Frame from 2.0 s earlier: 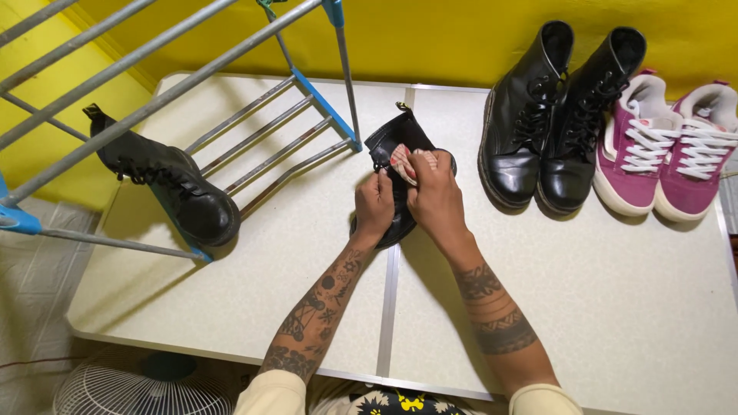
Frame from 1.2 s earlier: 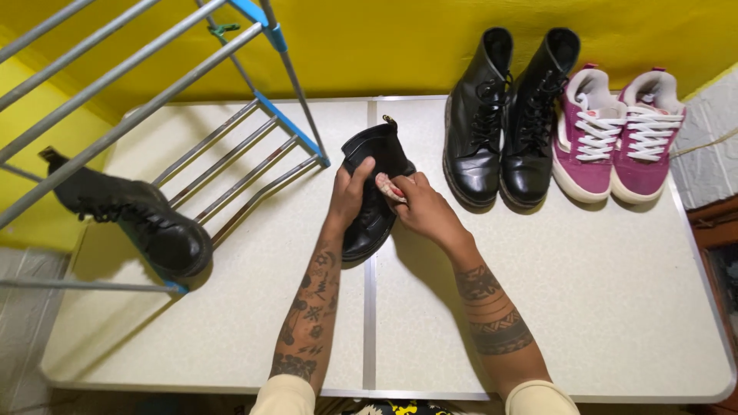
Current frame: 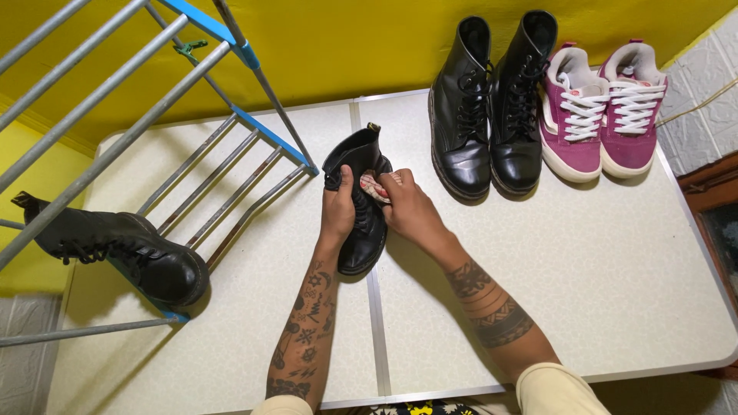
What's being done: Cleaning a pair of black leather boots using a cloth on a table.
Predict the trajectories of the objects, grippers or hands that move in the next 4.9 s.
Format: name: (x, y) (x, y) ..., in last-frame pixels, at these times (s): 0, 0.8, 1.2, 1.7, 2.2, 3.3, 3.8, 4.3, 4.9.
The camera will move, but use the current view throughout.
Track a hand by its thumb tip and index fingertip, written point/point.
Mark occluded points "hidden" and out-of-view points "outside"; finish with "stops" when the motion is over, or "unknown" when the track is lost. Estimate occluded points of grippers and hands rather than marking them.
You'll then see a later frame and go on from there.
black leather boot: (360, 202) (361, 211) (359, 210) (347, 204) (349, 207) (357, 207) (347, 209) (352, 215) (360, 212)
red and white cloth: (375, 186) (374, 190) (369, 171) (397, 154) (372, 200) (390, 164) (374, 202) (369, 191) (372, 179)
left hand: (344, 166)/(362, 159) (348, 163)/(373, 172) (340, 163)/(372, 156) (326, 155)/(357, 164) (332, 157)/(357, 168) (341, 159)/(369, 168) (332, 159)/(358, 170) (334, 161)/(358, 181) (341, 159)/(370, 161)
right hand: (391, 206)/(382, 177) (380, 205)/(376, 182) (374, 181)/(365, 151) (407, 180)/(396, 142) (384, 214)/(368, 193) (384, 171)/(386, 150) (383, 219)/(367, 202) (377, 207)/(365, 185) (376, 193)/(366, 167)

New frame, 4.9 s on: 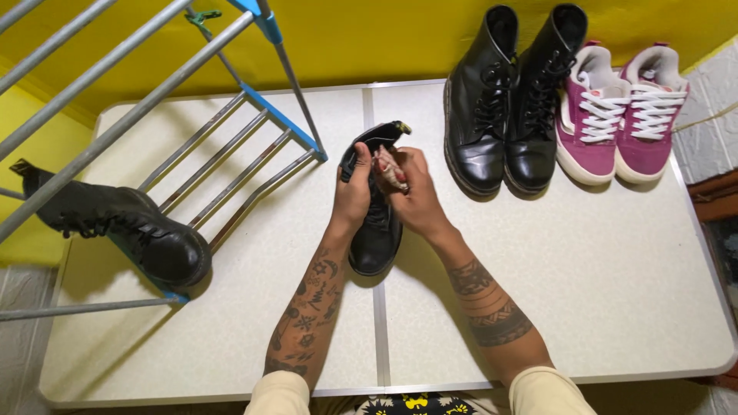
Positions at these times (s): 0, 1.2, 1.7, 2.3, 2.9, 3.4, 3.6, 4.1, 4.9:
red and white cloth: (390, 168) (402, 196) (384, 183) (388, 164) (394, 162) (386, 187) (394, 163) (397, 184) (394, 180)
left hand: (361, 146)/(390, 150) (376, 169)/(376, 154) (346, 170)/(373, 164) (357, 165)/(376, 163) (354, 163)/(377, 162) (344, 164)/(366, 166) (350, 165)/(378, 171) (353, 166)/(378, 178) (347, 168)/(380, 166)
right hand: (393, 183)/(385, 156) (411, 215)/(397, 195) (388, 200)/(386, 175) (388, 180)/(385, 154) (394, 180)/(387, 148) (392, 205)/(384, 179) (397, 178)/(388, 148) (402, 204)/(391, 180) (399, 195)/(395, 173)

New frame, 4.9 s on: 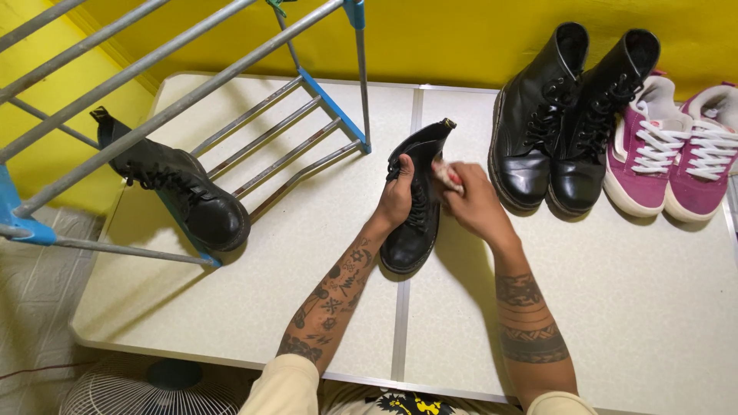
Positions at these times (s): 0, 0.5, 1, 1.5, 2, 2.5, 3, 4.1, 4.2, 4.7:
red and white cloth: (446, 175) (434, 175) (461, 174) (440, 183) (443, 162) (457, 168) (477, 140) (439, 160) (438, 167) (443, 158)
left hand: (403, 156)/(431, 160) (402, 155)/(431, 167) (408, 153)/(430, 164) (404, 151)/(432, 155) (415, 160)/(442, 156) (423, 158)/(445, 167) (403, 149)/(410, 179) (400, 141)/(432, 146) (393, 139)/(420, 148) (404, 147)/(428, 152)
right hand: (449, 191)/(448, 169) (442, 194)/(437, 163) (468, 195)/(466, 160) (449, 202)/(445, 171) (451, 184)/(449, 152) (464, 186)/(454, 156) (479, 161)/(481, 125) (438, 177)/(443, 147) (436, 182)/(440, 152) (451, 182)/(446, 147)

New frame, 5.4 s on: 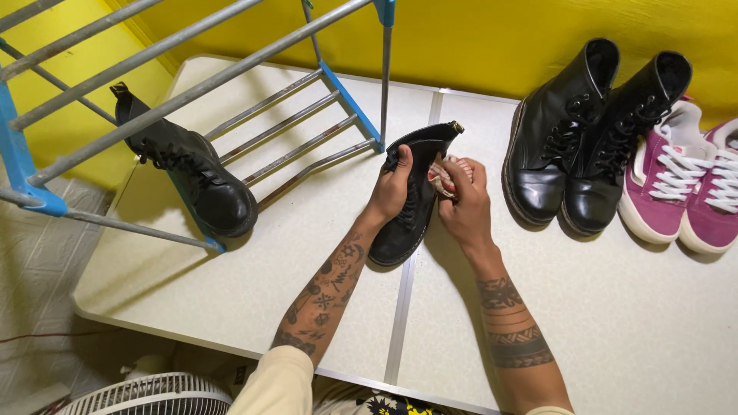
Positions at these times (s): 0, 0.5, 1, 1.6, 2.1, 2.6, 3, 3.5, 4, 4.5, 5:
black leather boot: (414, 194) (414, 190) (420, 196) (432, 196) (430, 197) (423, 190) (421, 190) (422, 192) (434, 192) stops
red and white cloth: (445, 176) (470, 169) (490, 143) (489, 153) (474, 160) (481, 163) (480, 161) (479, 162) (503, 147) (490, 149) (480, 159)
left hand: (404, 146)/(429, 155) (403, 146)/(409, 171) (418, 152)/(405, 181) (450, 169)/(450, 161) (448, 167)/(446, 161) (440, 158)/(438, 152) (440, 158)/(438, 154) stops
right hand: (450, 191)/(445, 162) (455, 173)/(466, 152) (483, 155)/(479, 144) (485, 159)/(476, 151) (467, 169)/(464, 157) (473, 166)/(466, 151) (469, 165)/(465, 159) (469, 166)/(465, 163) (495, 154)/(489, 142) (482, 157)/(477, 152) (473, 163)/(472, 157)

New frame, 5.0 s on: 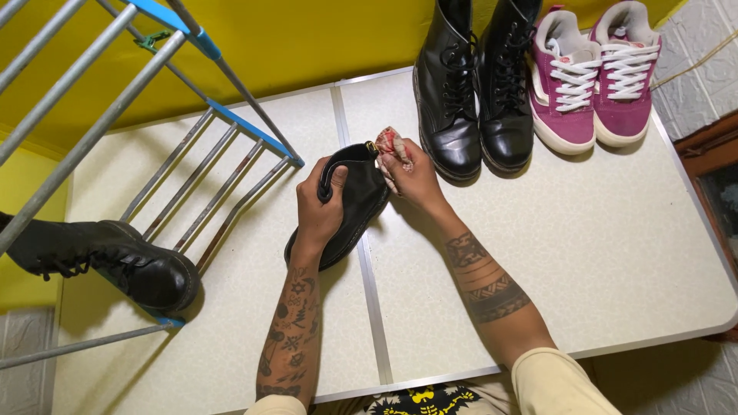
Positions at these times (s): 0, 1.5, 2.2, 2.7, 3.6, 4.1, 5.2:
black leather boot: (351, 199) (344, 203) (344, 203) (344, 205) (338, 202) (328, 218) (314, 198)
red and white cloth: (390, 150) (385, 151) (385, 148) (390, 154) (382, 154) (342, 209) (328, 181)
left hand: (345, 166)/(347, 163) (345, 170)/(347, 166) (354, 183)/(348, 162) (347, 187)/(347, 182) (332, 175)/(333, 174) (300, 197)/(332, 204) (286, 186)/(319, 179)
right hand: (384, 155)/(383, 150) (378, 160)/(375, 155) (378, 157)/(374, 155) (381, 163)/(379, 158) (377, 163)/(381, 152) (348, 223)/(343, 197) (333, 194)/(328, 168)

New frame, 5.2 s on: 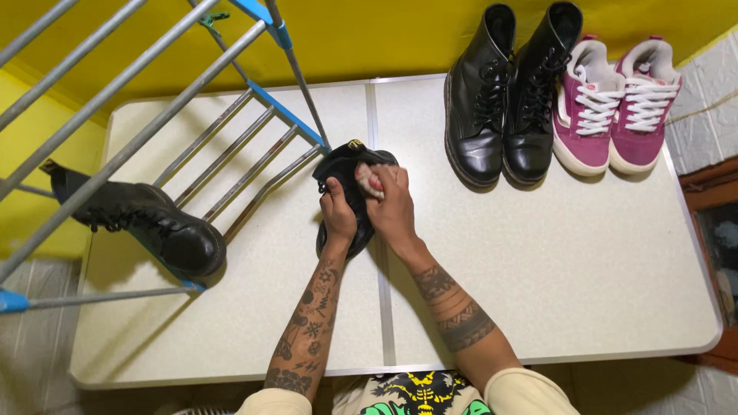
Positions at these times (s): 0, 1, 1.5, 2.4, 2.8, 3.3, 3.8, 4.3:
red and white cloth: (369, 180) (370, 164) (371, 206) (362, 177) (361, 196) (384, 177) (373, 204) (368, 198)
left hand: (330, 180)/(357, 176) (332, 184)/(356, 172) (333, 184)/(360, 196) (331, 183)/(358, 187) (326, 184)/(354, 183) (333, 189)/(356, 191) (328, 186)/(345, 206) (336, 188)/(354, 206)
right hand: (372, 192)/(371, 168) (375, 183)/(372, 152) (387, 220)/(375, 198) (381, 199)/(365, 166) (373, 209)/(361, 187) (395, 201)/(386, 167) (392, 224)/(376, 193) (383, 220)/(367, 188)

